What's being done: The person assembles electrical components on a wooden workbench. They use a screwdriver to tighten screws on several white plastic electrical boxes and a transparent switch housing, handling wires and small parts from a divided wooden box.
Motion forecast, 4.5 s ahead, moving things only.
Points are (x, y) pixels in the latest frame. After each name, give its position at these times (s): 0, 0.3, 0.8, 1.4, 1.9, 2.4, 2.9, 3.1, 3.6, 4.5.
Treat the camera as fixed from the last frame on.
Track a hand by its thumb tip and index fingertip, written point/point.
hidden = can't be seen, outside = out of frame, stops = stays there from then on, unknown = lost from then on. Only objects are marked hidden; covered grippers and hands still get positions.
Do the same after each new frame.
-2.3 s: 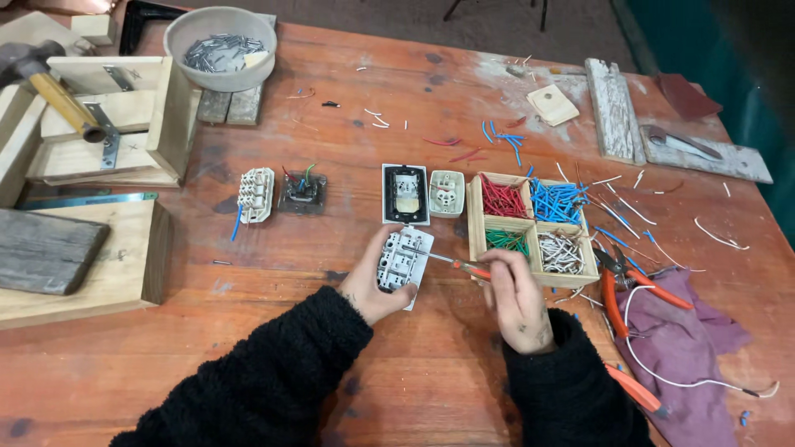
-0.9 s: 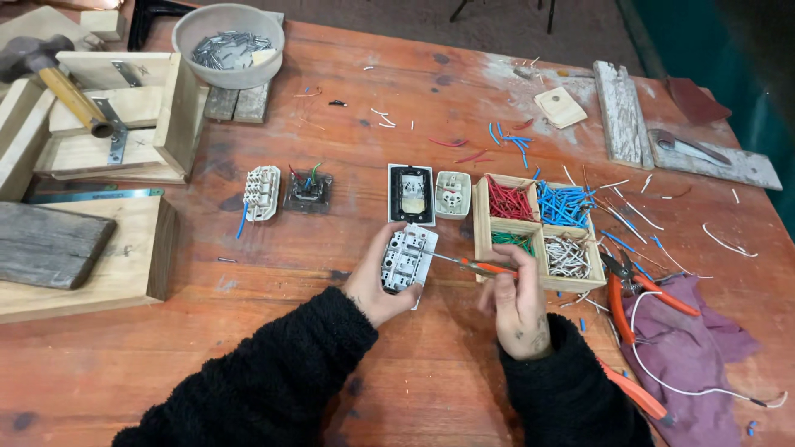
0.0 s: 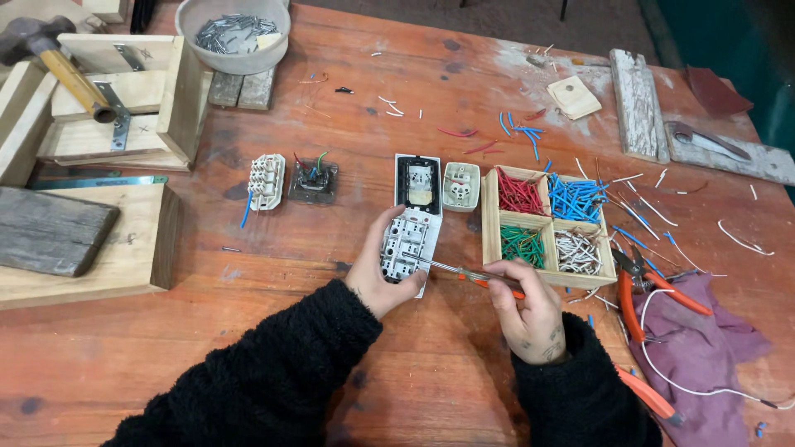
right hand: (493, 281)/(487, 266) (498, 281)/(488, 272) (484, 287)/(482, 271) (490, 296)/(489, 270) (495, 300)/(493, 272) (487, 295)/(481, 280) (488, 289)/(476, 281) (481, 300)/(488, 271) (484, 293)/(467, 287) (510, 295)/(501, 266)

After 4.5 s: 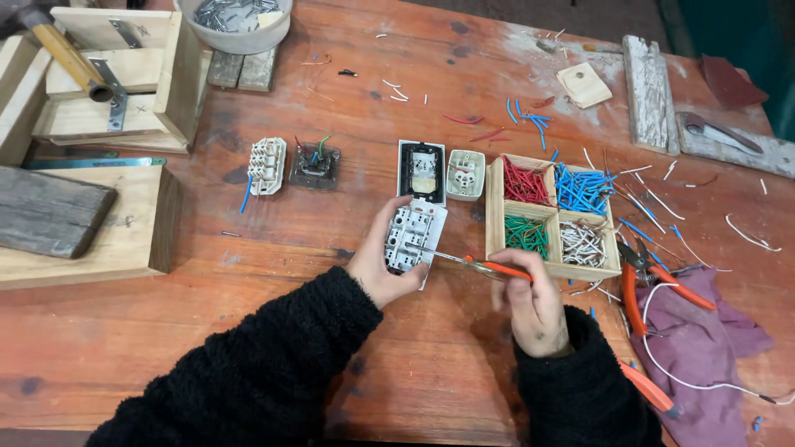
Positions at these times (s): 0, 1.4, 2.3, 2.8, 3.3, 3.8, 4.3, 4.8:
left hand: (424, 261)/(408, 189) (422, 263)/(409, 191) (435, 271)/(397, 187) (438, 272)/(400, 187) (437, 269)/(400, 183) (434, 267)/(401, 185) (436, 273)/(406, 188) (438, 273)/(409, 190)
right hand: (511, 284)/(502, 254) (485, 282)/(492, 259) (513, 279)/(509, 269) (512, 267)/(498, 261) (496, 274)/(487, 257) (498, 278)/(487, 264) (490, 288)/(488, 276) (506, 283)/(496, 278)

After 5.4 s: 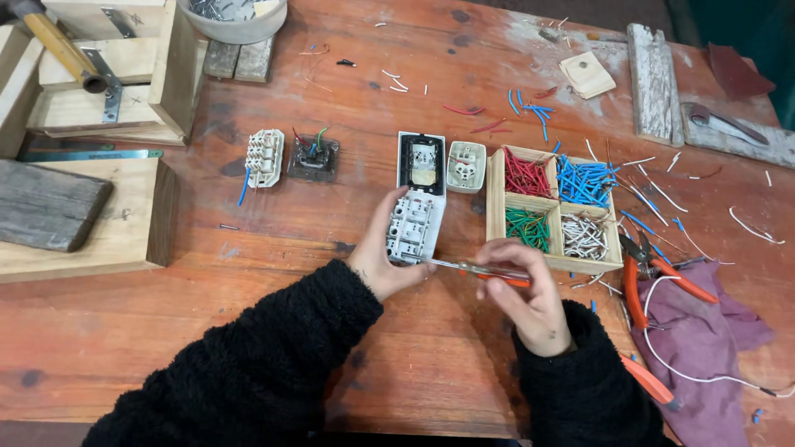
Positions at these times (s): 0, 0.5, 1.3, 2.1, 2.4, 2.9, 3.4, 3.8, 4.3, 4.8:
white triple switch plate: (415, 227) (446, 270) (442, 267) (437, 253) (433, 253) (403, 212) (377, 157) stops
orange-handled screwdriver: (470, 267) hidden hidden hidden hidden hidden hidden hidden hidden (529, 275)
transparent switch housing: (313, 159) (313, 159) (313, 159) (313, 159) (313, 159) (313, 159) (313, 159) (311, 156) (316, 157) (327, 178)
short white wire piece: hidden hidden hidden (585, 221) (621, 172) hidden hidden hidden hidden hidden
left hand: (435, 263)/(405, 180) (449, 315)/(462, 235) (439, 305)/(456, 239) (437, 296)/(443, 215) (436, 294)/(432, 214) (415, 248)/(388, 197) (392, 197)/(365, 159) (344, 192)/(339, 182) (340, 182)/(319, 177) (347, 195)/(310, 176)
right hand: (495, 282)/(493, 256) (473, 289)/(467, 274) (458, 305)/(449, 297) (582, 223)/(587, 215) (623, 180)/(629, 175) (512, 241)/(507, 227) (495, 258)/(487, 247) (508, 251)/(499, 227) (506, 251)/(495, 229) (542, 233)/(530, 231)

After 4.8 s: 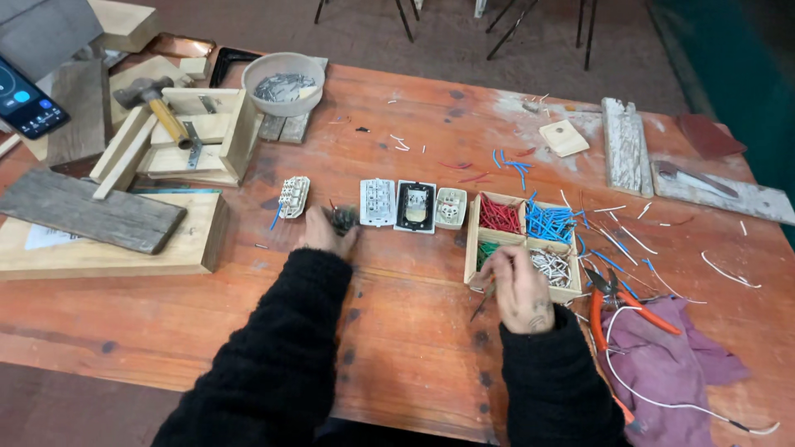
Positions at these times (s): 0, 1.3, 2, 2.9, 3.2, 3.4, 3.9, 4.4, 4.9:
orange-handled screwdriver: (487, 293) (466, 260) (454, 265) (458, 265) (454, 266) (451, 266) (452, 272) (455, 269) (457, 267)
transparent switch housing: (340, 219) (411, 246) (391, 251) (400, 248) (394, 248) (392, 248) (396, 255) stops
short green wire piece: hidden (417, 235) (401, 245) (408, 243) (404, 243) (399, 242) (402, 250) stops
left hand: (355, 232)/(326, 216) (421, 274)/(418, 224) (409, 263)/(403, 226) (416, 261)/(408, 227) (413, 262)/(405, 227) (412, 268)/(407, 231) (415, 272)/(412, 235) stops
right hand: (495, 258)/(489, 258) (496, 270)/(499, 264) (466, 275)/(461, 264) (470, 275)/(472, 259) (471, 271)/(468, 261) (466, 278)/(470, 261) (475, 282)/(477, 266) (486, 272)/(475, 267) (482, 273)/(473, 265)

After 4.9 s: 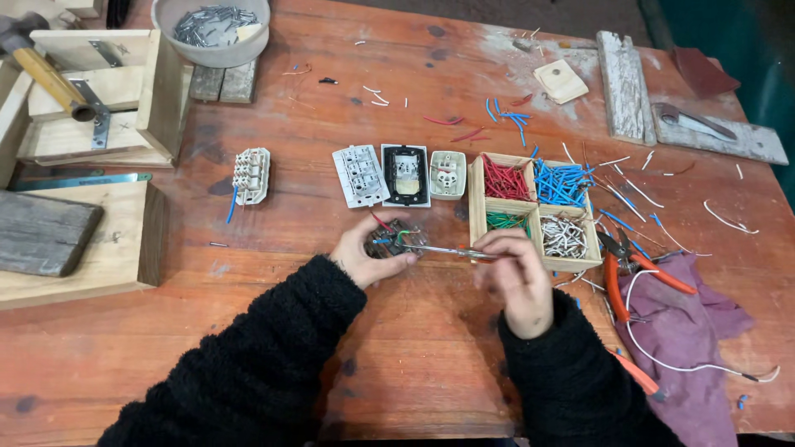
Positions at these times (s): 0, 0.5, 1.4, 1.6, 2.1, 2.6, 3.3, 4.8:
transparent switch housing: (395, 241) (395, 241) (393, 241) (396, 244) (397, 244) (397, 246) (397, 245) (408, 266)
short green wire piece: (402, 235) (401, 234) (399, 236) (402, 240) (403, 241) (402, 243) (401, 240) (466, 288)
left hand: (415, 260)/(406, 217) (415, 258)/(406, 217) (417, 260)/(408, 216) (421, 265)/(414, 222) (420, 268)/(414, 224) (421, 267)/(414, 222) (421, 269)/(413, 224) (426, 290)/(420, 240)
right hand: (503, 260)/(490, 250) (495, 254)/(492, 242) (496, 259)/(493, 250) (502, 257)/(500, 246) (502, 265)/(492, 257) (500, 266)/(493, 257) (497, 262)/(496, 250) (472, 290)/(469, 283)

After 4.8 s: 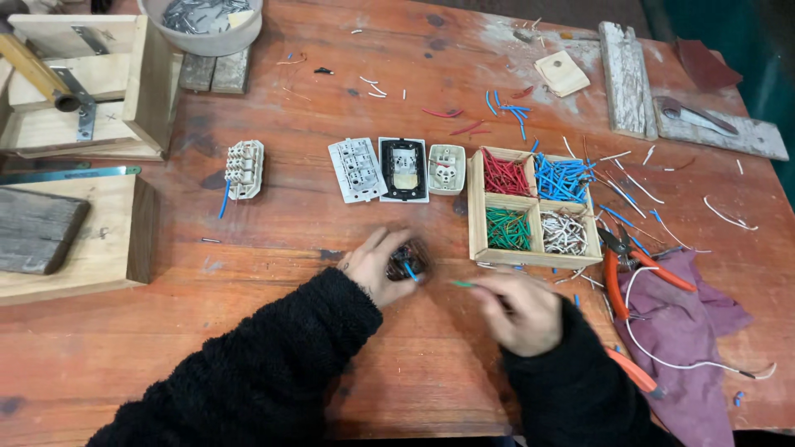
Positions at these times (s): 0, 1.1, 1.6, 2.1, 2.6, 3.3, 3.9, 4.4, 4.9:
orange-handled screwdriver: hidden (510, 254) (501, 250) (492, 265) (482, 269) (470, 253) (460, 255) (453, 252) (452, 259)
transparent switch housing: (405, 261) (422, 258) (425, 257) (416, 248) (411, 246) (396, 234) (386, 231) stops
left hand: (423, 286)/(417, 234) (407, 276)/(413, 223) (414, 272)/(419, 234) (418, 261)/(418, 230) (417, 259)/(415, 227) (402, 243)/(397, 219) (395, 243)/(389, 219) (391, 239)/(386, 215) (409, 254)/(384, 211)
right hand: (471, 286)/(468, 280) (585, 262)/(566, 250) (573, 265)/(553, 251) (565, 281)/(545, 264) (542, 293)/(527, 272) (475, 263)/(469, 249) (468, 266)/(462, 248) (473, 271)/(478, 244) (461, 273)/(458, 253)

